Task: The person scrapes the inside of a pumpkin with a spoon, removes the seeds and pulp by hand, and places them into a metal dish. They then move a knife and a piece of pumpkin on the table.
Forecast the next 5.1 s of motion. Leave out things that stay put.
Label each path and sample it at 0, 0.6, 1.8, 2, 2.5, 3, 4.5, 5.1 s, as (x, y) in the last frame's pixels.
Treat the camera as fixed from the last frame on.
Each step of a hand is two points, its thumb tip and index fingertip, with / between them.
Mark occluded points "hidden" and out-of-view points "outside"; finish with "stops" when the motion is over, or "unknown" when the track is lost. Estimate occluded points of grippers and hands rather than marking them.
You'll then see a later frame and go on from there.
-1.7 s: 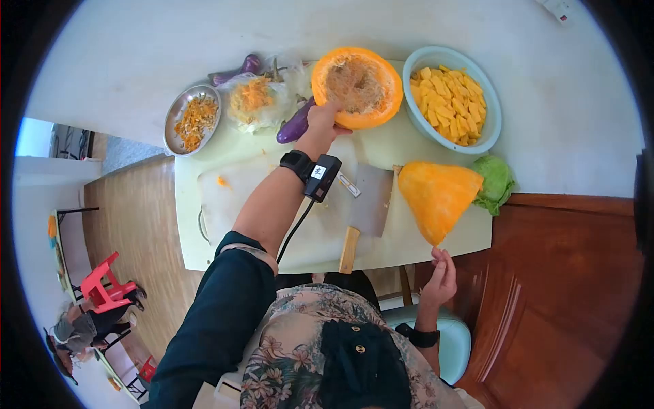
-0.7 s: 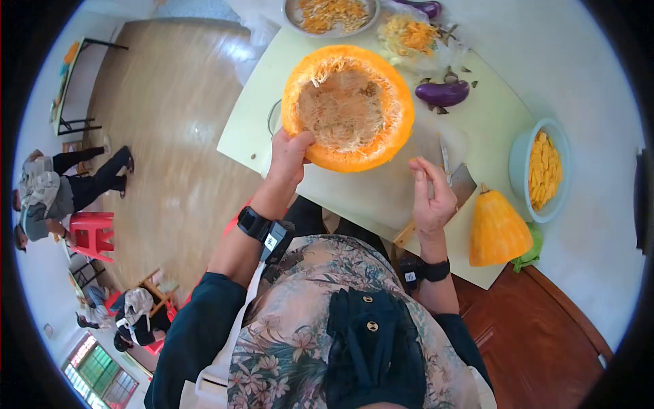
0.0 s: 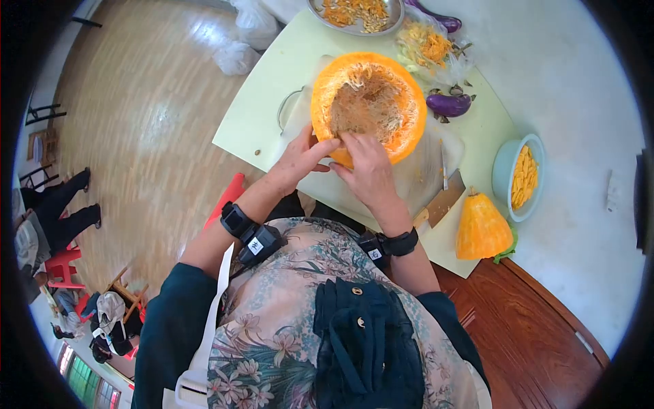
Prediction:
left hand: (335, 138)/(329, 124) (332, 129)/(315, 98) (315, 85)/(322, 74) (315, 89)/(321, 76) (316, 98)/(318, 82) (318, 81)/(326, 71) (310, 88)/(318, 79) (312, 87)/(318, 77)
right hand: (336, 167)/(343, 136) (352, 170)/(353, 154) (348, 132)/(354, 110) (330, 101)/(339, 87) (333, 102)/(337, 91) (337, 88)/(338, 87) (321, 110)/(325, 94) (325, 104)/(328, 90)

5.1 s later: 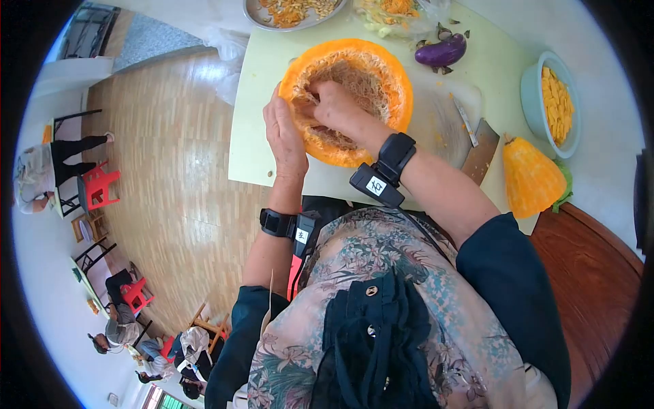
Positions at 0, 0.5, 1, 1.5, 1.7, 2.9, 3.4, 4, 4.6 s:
left hand: (275, 101)/(283, 87) (274, 101)/(283, 87) (284, 97)/(288, 83) (282, 93)/(287, 83) (279, 94)/(287, 81) (282, 94)/(290, 80) (286, 90)/(291, 78) (295, 90)/(297, 75) (291, 82)/(295, 72)
right hand: (304, 108)/(304, 92) (318, 111)/(311, 99) (297, 108)/(303, 104) (339, 135)/(332, 131) (312, 139)/(306, 112) (300, 153)/(308, 126) (303, 157)/(321, 143) (313, 128)/(317, 117) (358, 97)/(352, 84)

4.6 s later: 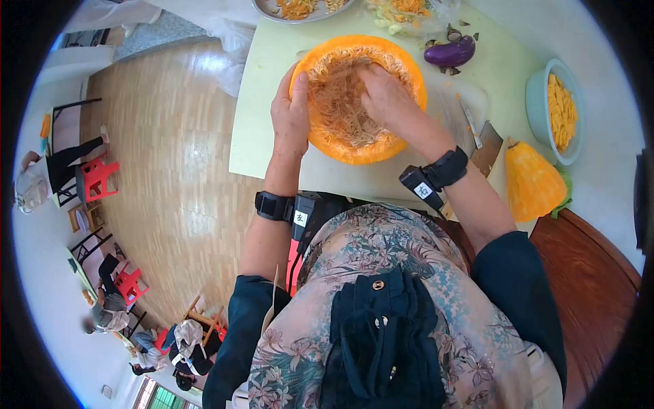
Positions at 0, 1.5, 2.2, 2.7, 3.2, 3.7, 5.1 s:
hollow peeled pumpkin half: (359, 98) (360, 95) (368, 93) (373, 85) (371, 96) (371, 97) (376, 104)
left hand: (300, 74)/(304, 64) (307, 83)/(302, 71) (303, 80)/(300, 65) (307, 68)/(314, 53) (304, 72)/(312, 57) (308, 78)/(314, 64) (327, 99)/(317, 72)
right hand: (367, 93)/(361, 80) (327, 71)/(332, 71) (364, 68)/(373, 50) (350, 49)/(350, 47) (314, 108)/(325, 111) (351, 93)/(357, 92) (354, 145)/(355, 144)

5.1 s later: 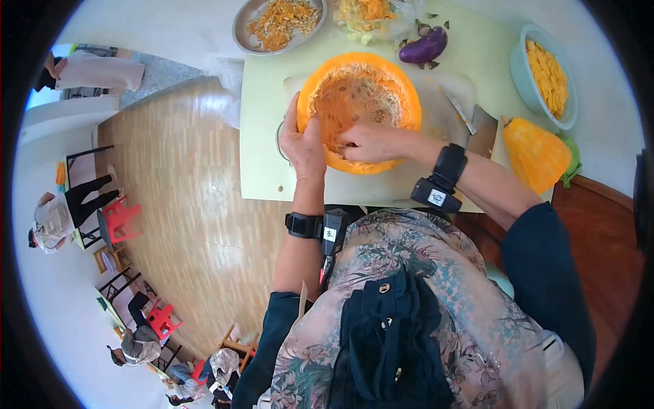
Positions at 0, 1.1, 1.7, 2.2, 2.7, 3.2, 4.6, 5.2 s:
clump of pumpkin pulp and seeds: hidden hidden hidden (382, 140) outside (378, 4) outside (374, 6)
left hand: (313, 117)/(301, 95) (311, 113)/(299, 88) (317, 112)/(307, 84) (317, 107)/(310, 79) stops
right hand: (346, 155)/(349, 154) (359, 159)/(371, 157) (361, 156)/(376, 157) (360, 124)/(367, 139) outside (381, 3)/outside outside outside

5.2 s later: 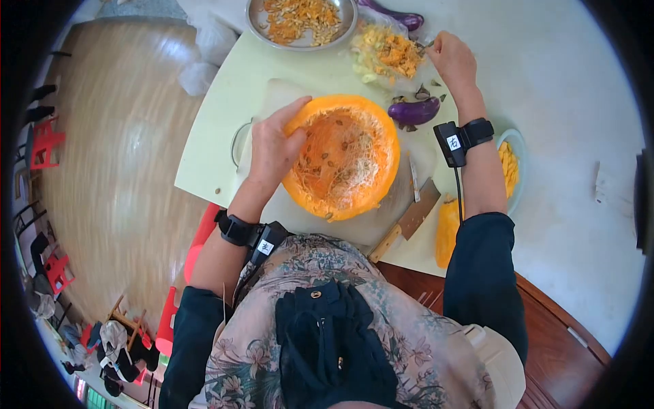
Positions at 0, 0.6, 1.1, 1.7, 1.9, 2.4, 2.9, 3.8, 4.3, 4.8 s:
right hand: (427, 46)/(437, 47) (437, 66)/(435, 68) (333, 134)/(330, 129) (309, 181)/(309, 179) (319, 193)/(323, 195) (299, 213)/(323, 198) (307, 201)/(329, 205) (404, 54)/(410, 56) (416, 65)/(420, 51) (425, 57)/(424, 54)

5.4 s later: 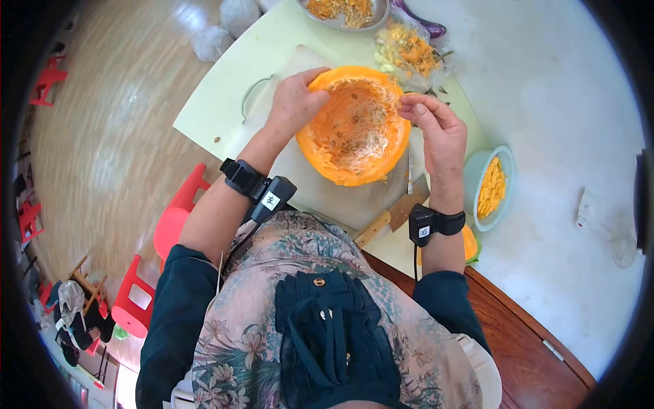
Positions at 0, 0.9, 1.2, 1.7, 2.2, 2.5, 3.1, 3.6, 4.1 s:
hollow peeled pumpkin half: (354, 125) (317, 136) (299, 123) (284, 129) (289, 125) (291, 123) (290, 122) (290, 110) (287, 113)
left hand: (323, 91)/(329, 72) (268, 124)/(272, 94) (249, 121)/(247, 93) (242, 129)/(238, 101) (243, 128)/(240, 101) (243, 126)/(241, 99) (245, 125)/(244, 96) (246, 120)/(247, 98) (245, 123)/(246, 103)
right hand: (418, 105)/(409, 97) (393, 80)/(389, 74) (364, 75)/(371, 59) (369, 78)/(371, 78) (349, 82)/(352, 79) (417, 59)/(419, 52) (409, 80)/(410, 74) (372, 125)/(385, 114) (394, 90)/(394, 83)

